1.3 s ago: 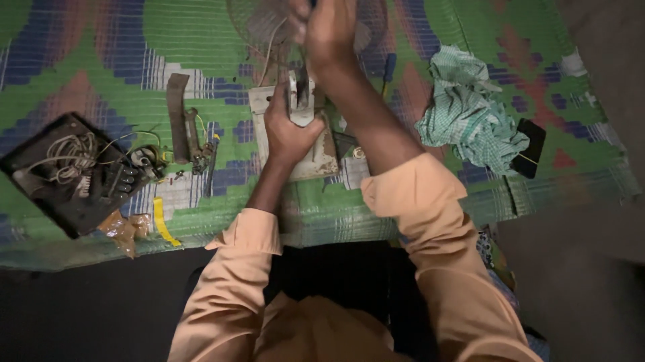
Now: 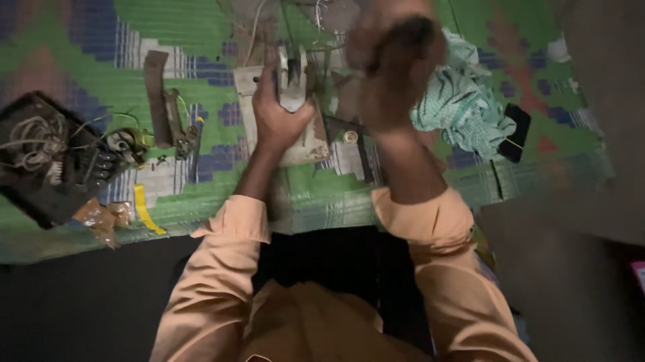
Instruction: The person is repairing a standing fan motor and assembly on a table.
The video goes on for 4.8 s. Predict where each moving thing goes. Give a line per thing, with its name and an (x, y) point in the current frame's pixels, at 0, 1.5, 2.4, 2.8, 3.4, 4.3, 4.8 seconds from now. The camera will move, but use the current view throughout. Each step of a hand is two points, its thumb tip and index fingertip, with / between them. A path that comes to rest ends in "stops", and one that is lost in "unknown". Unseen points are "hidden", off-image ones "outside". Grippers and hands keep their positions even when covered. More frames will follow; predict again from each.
white fan stand with slotted neck: (289, 101) (281, 106) (280, 102) (279, 104) (277, 103) stops
long flat rusty blade: hidden (370, 110) (529, 53) (474, 85) (315, 121) (324, 144) (326, 146)
thin file with black handle: (405, 42) (345, 110) stops
left hand: (307, 99)/(282, 58) (304, 98)/(274, 72) (303, 97)/(261, 67) stops
right hand: (359, 28)/(356, 28) (386, 132)/(390, 125) (521, 49)/(525, 48) (507, 60)/(469, 67) (301, 114)/(279, 68) (308, 126)/(291, 102) (315, 140)/(276, 90)

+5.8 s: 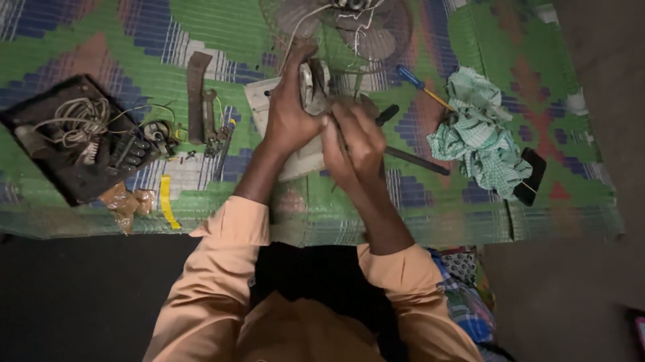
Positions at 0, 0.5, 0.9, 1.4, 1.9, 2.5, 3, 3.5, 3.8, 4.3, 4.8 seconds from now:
white fan stand with slotted neck: (309, 109) (308, 112) (303, 111) (305, 112) (303, 112) (302, 111) (304, 111) (301, 109) (292, 110) (291, 110) (299, 106)
long flat rusty blade: (340, 139) (337, 159) (327, 148) (334, 177) (333, 181) (331, 142) (336, 140) (329, 155) (339, 162) (335, 154) (346, 166)
left hand: (335, 102)/(309, 45) (330, 96)/(269, 51) (315, 94)/(270, 52) (317, 95)/(272, 56) (323, 102)/(271, 56) (319, 94)/(273, 58) (324, 97)/(277, 58) (314, 94)/(271, 60) (319, 105)/(274, 62) (306, 96)/(268, 59) (327, 106)/(278, 64)
right hand: (328, 121)/(334, 98) (325, 127)/(327, 114) (320, 126)/(320, 105) (319, 136)/(323, 115) (321, 145)/(325, 125) (324, 115)/(324, 96) (327, 116)/(327, 100) (319, 120)/(320, 104) (320, 135)/(325, 118) (315, 117)/(318, 98) (325, 125)/(332, 107)

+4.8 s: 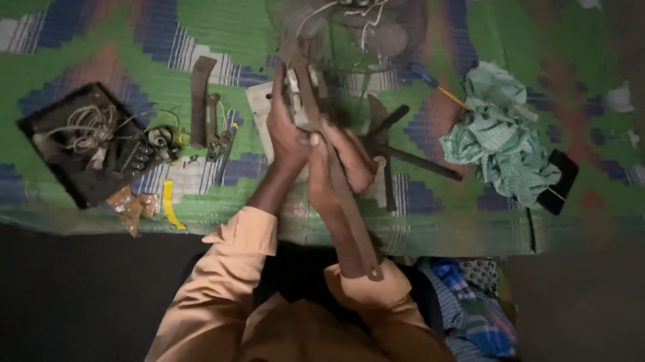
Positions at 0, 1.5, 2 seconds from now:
long flat rusty blade: (338, 176) (337, 175) (325, 162)
left hand: (324, 112)/(273, 71) (309, 108)/(272, 72) (314, 106)/(270, 72)

